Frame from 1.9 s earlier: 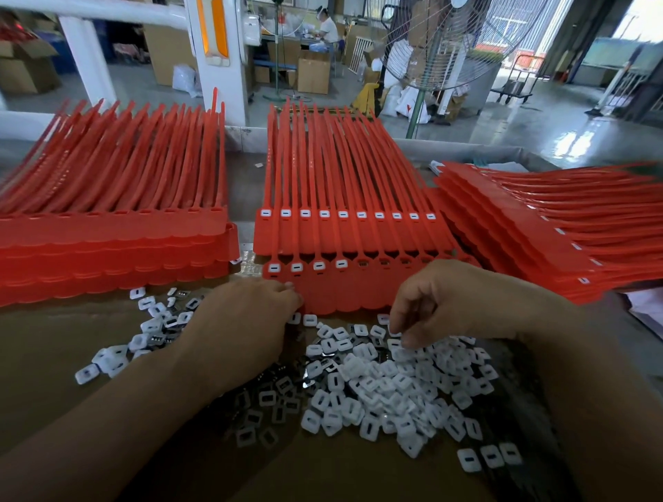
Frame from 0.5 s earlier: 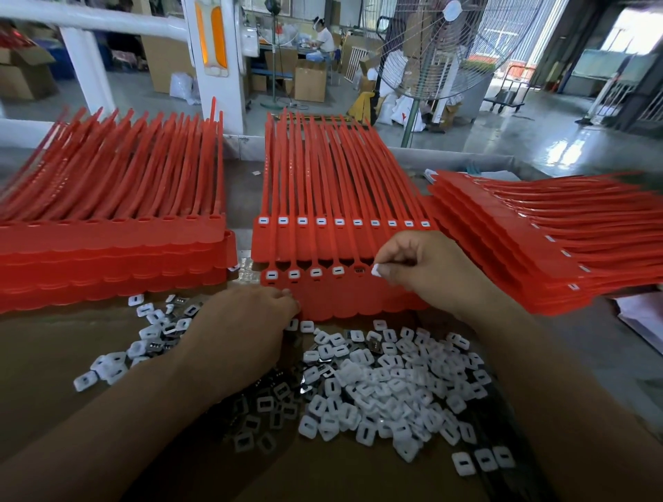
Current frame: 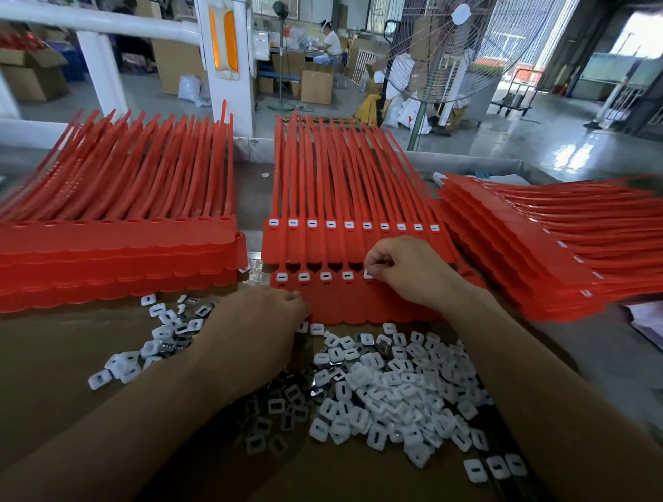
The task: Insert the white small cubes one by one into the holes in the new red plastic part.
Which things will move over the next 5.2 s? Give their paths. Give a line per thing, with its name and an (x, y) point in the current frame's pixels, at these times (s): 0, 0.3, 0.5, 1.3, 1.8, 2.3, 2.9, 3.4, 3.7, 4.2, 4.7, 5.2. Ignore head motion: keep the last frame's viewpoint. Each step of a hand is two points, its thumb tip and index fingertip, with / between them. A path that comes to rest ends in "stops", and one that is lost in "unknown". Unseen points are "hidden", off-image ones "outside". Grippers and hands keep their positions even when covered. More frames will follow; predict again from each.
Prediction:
small white slotted cube: hidden hidden hidden hidden hidden hidden hidden hidden hidden (415, 338) (418, 319) (397, 267)
right hand: (368, 265)/(361, 271) (369, 268)/(360, 272) (370, 272)/(361, 275) (370, 273)/(364, 277) (364, 274)/(360, 276) (361, 273)/(364, 265) (364, 275)/(366, 264) (371, 274)/(367, 268) (395, 290)/(389, 279) (403, 337)/(405, 335) (404, 317)/(410, 312) (393, 262)/(392, 265)

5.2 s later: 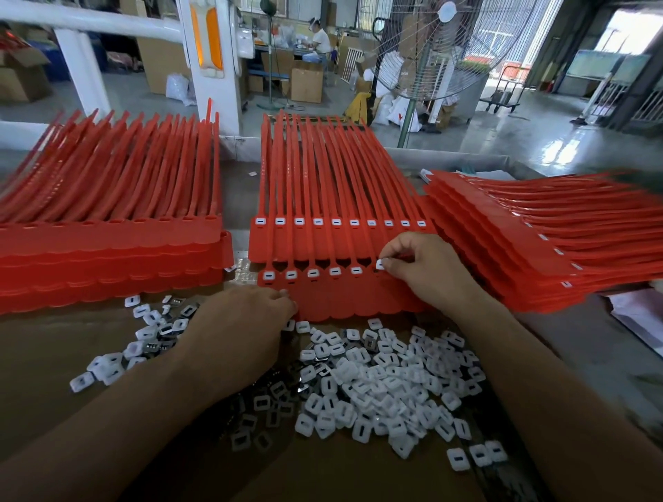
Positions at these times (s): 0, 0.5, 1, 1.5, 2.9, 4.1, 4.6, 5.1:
small white slotted cube: hidden hidden hidden hidden (430, 346) (398, 273) stops
right hand: (378, 259)/(377, 262) (373, 269)/(374, 271) (368, 273)/(372, 263) (370, 270)/(378, 266) (423, 363)/(415, 350) (395, 268)/(393, 268) (392, 272)/(393, 273) (406, 270)/(388, 265)

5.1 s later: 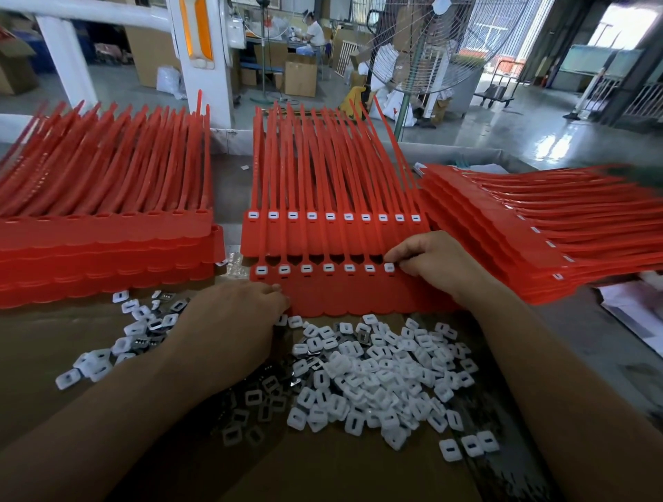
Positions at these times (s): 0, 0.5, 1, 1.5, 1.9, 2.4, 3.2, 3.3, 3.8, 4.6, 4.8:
small white slotted cube: (390, 267) (390, 263) (332, 311) hidden hidden hidden hidden hidden hidden hidden hidden
small white slotted cube: hidden hidden hidden hidden (405, 330) (412, 260) (388, 269) stops
right hand: (399, 263)/(380, 258) (386, 262)/(384, 264) (325, 308)/(325, 308) (381, 311)/(376, 306) (399, 339)/(394, 330) (408, 260)/(404, 257) (385, 263)/(380, 264) (384, 265)/(379, 262) (380, 267)/(388, 255) stops

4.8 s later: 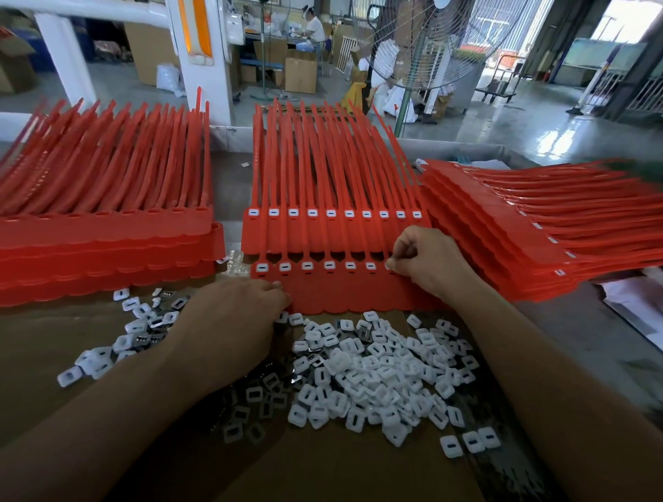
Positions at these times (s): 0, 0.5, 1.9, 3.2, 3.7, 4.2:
small white slotted cube: hidden hidden (435, 252) (409, 265) stops
right hand: (382, 262)/(392, 256) (412, 304)/(415, 299) (428, 257)/(425, 250) (405, 261)/(400, 257) (405, 264)/(411, 251) (405, 264)/(410, 255)

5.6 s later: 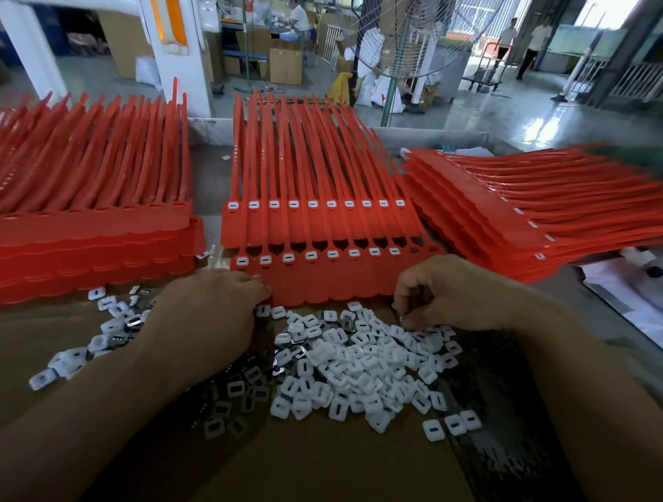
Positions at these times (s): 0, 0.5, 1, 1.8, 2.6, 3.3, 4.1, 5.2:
small white slotted cube: (402, 319) (414, 278) (419, 260) (410, 254) stops
small white slotted cube: hidden hidden hidden hidden hidden (429, 319) (438, 251) (424, 253)
left hand: (262, 290)/(290, 266) (262, 288)/(288, 269) (261, 288)/(287, 269) (263, 293)/(285, 274) (263, 297)/(286, 277) (259, 293)/(283, 274) (256, 288)/(272, 284) (263, 292)/(274, 280)
right hand: (395, 325)/(393, 318) (411, 274)/(418, 276) (417, 261)/(415, 255) (407, 249)/(405, 251) (407, 255)/(407, 244) (420, 320)/(416, 309) (434, 248)/(439, 248) (423, 248)/(421, 236)

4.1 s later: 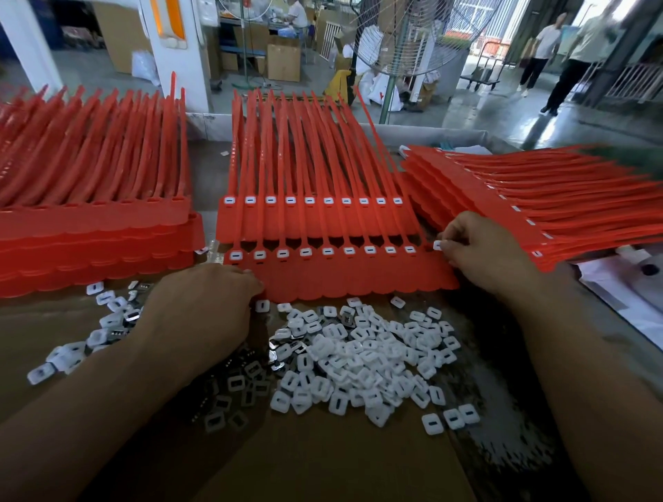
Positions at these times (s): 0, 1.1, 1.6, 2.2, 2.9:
red plastic seal-tie strip: (325, 275) (324, 273) (324, 272) (325, 267) (314, 217)
small white slotted cube: (327, 252) (327, 252) (327, 252) (326, 244) (316, 190)
small white slotted cube: (349, 250) (349, 250) (349, 250) (347, 244) (336, 190)
small white slotted cube: (370, 249) (370, 249) (370, 249) (368, 245) (357, 191)
small white slotted cube: (390, 249) (390, 249) (390, 249) (388, 244) (378, 190)
small white slotted cube: (409, 249) (409, 249) (409, 249) (408, 244) (398, 191)
small white slotted cube: (438, 245) (424, 248) (423, 246) (428, 240) (420, 187)
left hand: (259, 280)/(274, 276) (265, 284)/(276, 273) (267, 285)/(276, 271) (246, 261)/(238, 239) (219, 216)/(221, 194)
right hand: (434, 242)/(439, 243) (423, 243)/(422, 231) (426, 238)/(421, 228) (426, 260)/(425, 235) (413, 212)/(426, 185)

